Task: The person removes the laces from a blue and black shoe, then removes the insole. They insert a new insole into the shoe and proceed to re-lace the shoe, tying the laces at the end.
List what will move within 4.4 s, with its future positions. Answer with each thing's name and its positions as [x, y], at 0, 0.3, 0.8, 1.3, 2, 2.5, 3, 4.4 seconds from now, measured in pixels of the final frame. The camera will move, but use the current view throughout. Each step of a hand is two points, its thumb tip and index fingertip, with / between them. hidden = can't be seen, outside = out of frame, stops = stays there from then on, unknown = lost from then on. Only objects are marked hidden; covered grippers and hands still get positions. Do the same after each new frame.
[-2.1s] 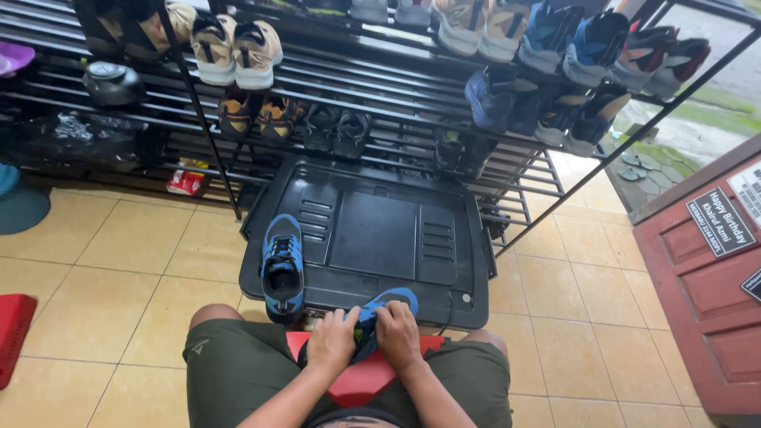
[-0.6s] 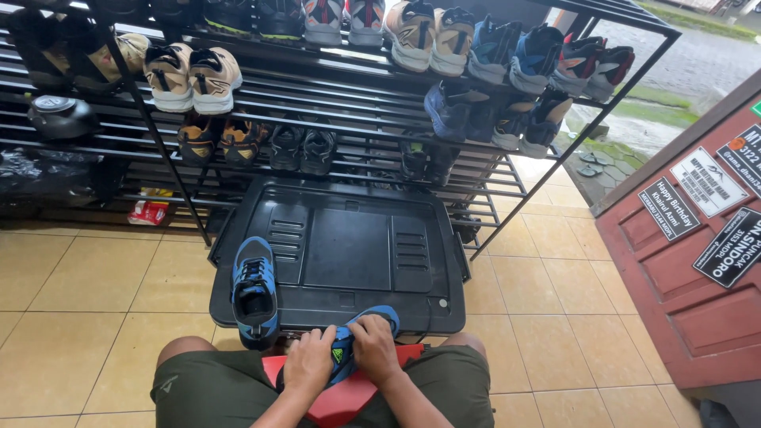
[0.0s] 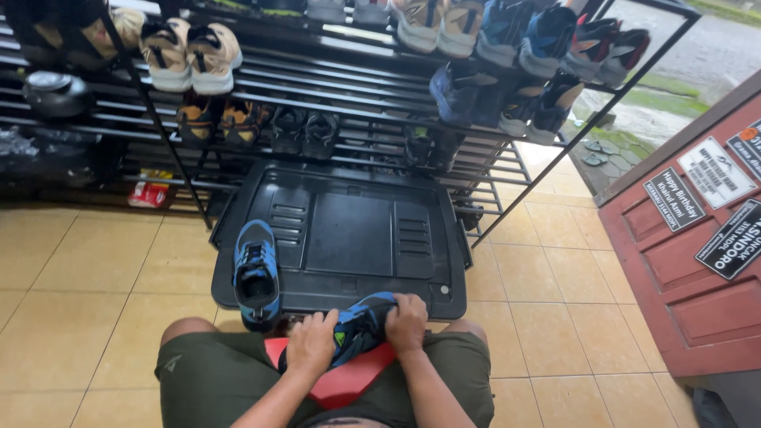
blue and black shoe: [350, 333] [345, 335] [349, 335] [347, 337] [345, 326] [345, 327] [342, 325] [338, 319]
black shoelace: [367, 320] [373, 327] [381, 339] [389, 329] [402, 314] [396, 314] [393, 315] [374, 307]
left hand: [323, 329]/[334, 316] [326, 330]/[334, 316] [326, 333]/[332, 321] [327, 332]/[332, 321] [321, 328]/[325, 317] [322, 329]/[325, 315] [319, 332]/[322, 319] [313, 320]/[314, 316]
right hand: [396, 309]/[393, 295] [361, 318]/[355, 312] [420, 301]/[414, 293] [364, 315]/[362, 311] [369, 333]/[367, 331] [355, 323]/[357, 316] [366, 321]/[366, 325] [355, 318]/[360, 323]

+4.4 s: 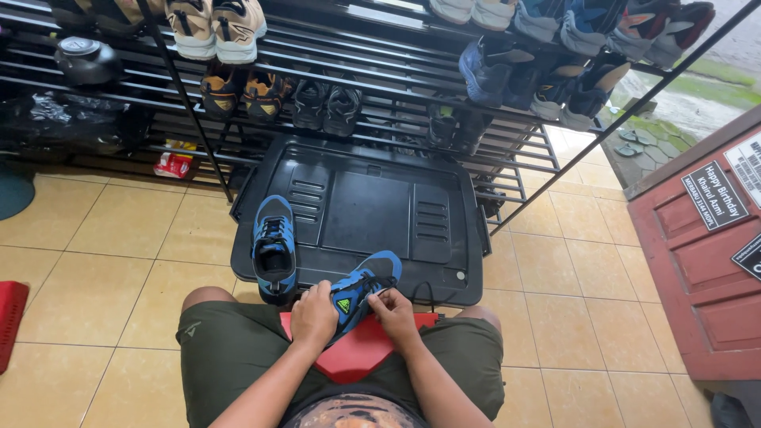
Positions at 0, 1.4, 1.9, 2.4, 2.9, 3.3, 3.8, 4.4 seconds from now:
black shoelace: [389, 287] [383, 289] [386, 290] [402, 300] [374, 297] stops
left hand: [328, 296]/[329, 292] [330, 296]/[331, 292] [329, 296]/[330, 291] [329, 296]/[330, 291] [331, 299]/[332, 295] [336, 308]/[339, 296] [337, 310]/[341, 294] [334, 303]/[337, 291]
right hand: [369, 297]/[374, 302] [373, 295]/[376, 305] [394, 284]/[395, 293] [452, 284]/[446, 289] [382, 290]/[379, 284] [376, 291]/[379, 284] [379, 293]/[381, 293] [380, 287]/[379, 277]

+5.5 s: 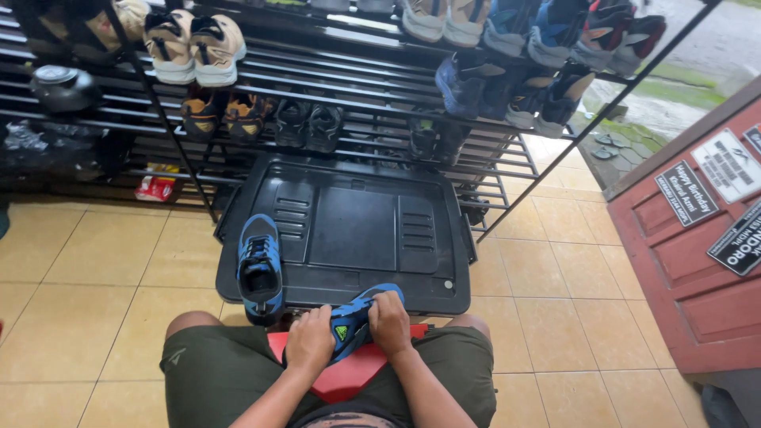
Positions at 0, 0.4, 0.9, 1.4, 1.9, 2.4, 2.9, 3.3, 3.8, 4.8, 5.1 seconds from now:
blue and black shoe: [350, 325] [351, 328] [355, 325] [349, 325] [362, 316] [330, 328] [333, 352] [339, 354] [340, 361] [322, 353] [311, 344]
black shoelace: hidden hidden [376, 310] [379, 302] [382, 293] [360, 288] [359, 317] [383, 306] [378, 323] [367, 327] [357, 327]
left hand: [324, 324]/[328, 316] [326, 326]/[330, 315] [325, 326]/[331, 315] [328, 323]/[331, 321] [337, 311]/[338, 315] [311, 292]/[348, 318] [342, 334]/[353, 316] [345, 343]/[353, 324] [330, 310]/[356, 330] [314, 337]/[342, 304] [293, 320]/[332, 301]
right hand: [375, 302]/[373, 300] [383, 310]/[374, 283] [412, 292]/[408, 285] [374, 309]/[371, 305] [412, 285]/[406, 280] [403, 268]/[394, 257] [360, 311]/[355, 296] [430, 276]/[427, 271] [401, 313]/[394, 289] [381, 334]/[375, 314] [376, 328]/[373, 336]

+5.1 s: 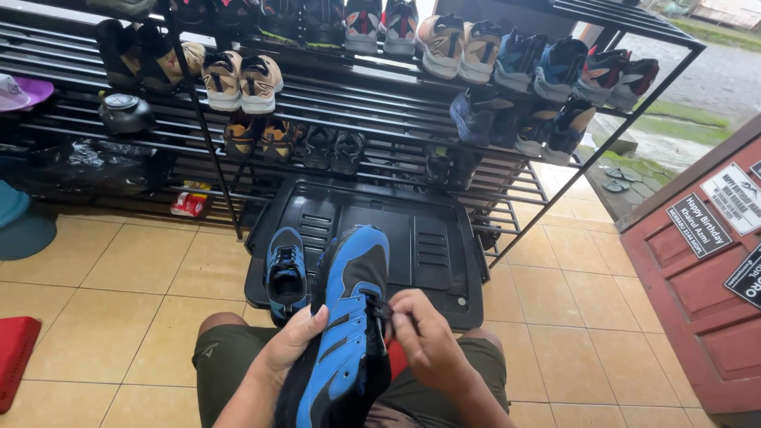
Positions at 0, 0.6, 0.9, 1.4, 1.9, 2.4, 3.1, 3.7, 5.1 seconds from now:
blue and black shoe: [340, 331] [351, 334] [353, 337] [360, 335] [346, 340] [342, 343] [338, 344] [344, 346] [349, 346]
black shoelace: [382, 314] [387, 301] [392, 304] [415, 321] [422, 310] [385, 323] [418, 308] [395, 321] [391, 308]
left hand: [328, 306]/[358, 296] [350, 308]/[323, 290] [355, 313]/[354, 300] [360, 315]/[358, 298] [338, 322]/[355, 303] [327, 314]/[360, 323] [324, 315]/[358, 323] [337, 313]/[364, 332] [348, 318]/[372, 327]
right hand: [399, 316]/[395, 323] [387, 310]/[393, 315] [398, 310]/[395, 312] [417, 309]/[427, 316] [489, 277]/[481, 280] [400, 333]/[399, 344] [457, 288]/[460, 295] [408, 310]/[407, 305] [392, 311]/[391, 299]

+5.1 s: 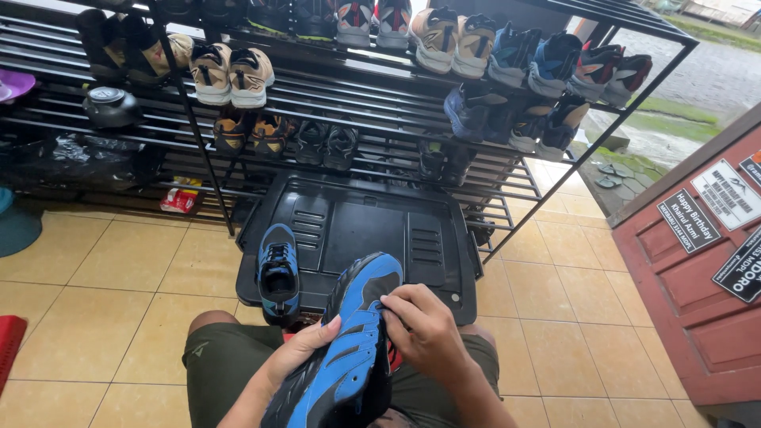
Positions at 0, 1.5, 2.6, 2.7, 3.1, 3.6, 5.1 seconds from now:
black shoelace: [384, 307] [421, 290] [428, 341] [435, 340] [402, 323] [438, 316] hidden
left hand: [341, 316]/[365, 325] [347, 319]/[373, 325] [333, 315]/[363, 321] [334, 315]/[364, 322] [332, 312]/[363, 330] [325, 313]/[356, 324] [337, 328]/[341, 329]
right hand: [385, 310]/[384, 297] [474, 259]/[467, 256] [478, 290]/[476, 295] [486, 295]/[486, 302] [389, 324]/[386, 310] [472, 283]/[468, 283] [368, 311]/[370, 303]

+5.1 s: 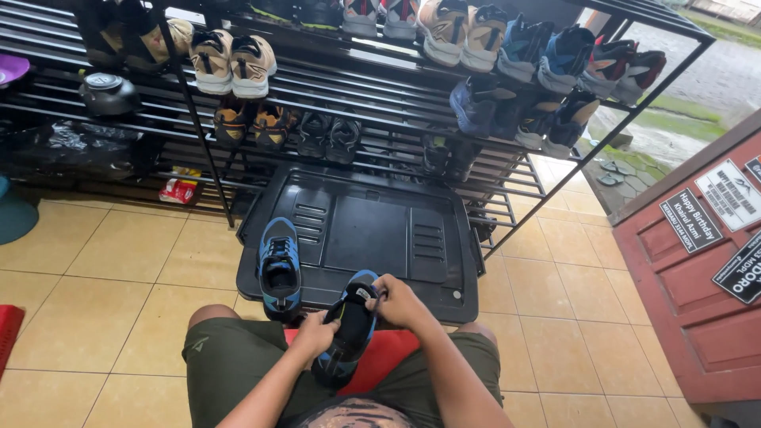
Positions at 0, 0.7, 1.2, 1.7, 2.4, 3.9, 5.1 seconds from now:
blue and black shoe: [348, 328] [364, 337] stops
black shoelace: hidden [388, 280] [353, 289] [361, 301] [403, 320] [392, 316] [409, 311]
left hand: [339, 319]/[343, 321] [382, 278]/[382, 293] [323, 234]/[344, 265] [326, 256]/[348, 281] [398, 311]/[407, 308] [368, 307]/[376, 308] [394, 307]/[401, 302]
right hand: [371, 303]/[373, 295] [396, 285]/[389, 281] [372, 313]/[365, 322] [367, 306]/[365, 305] [414, 312]/[404, 306] [409, 312]/[389, 308] [436, 311]/[427, 303]

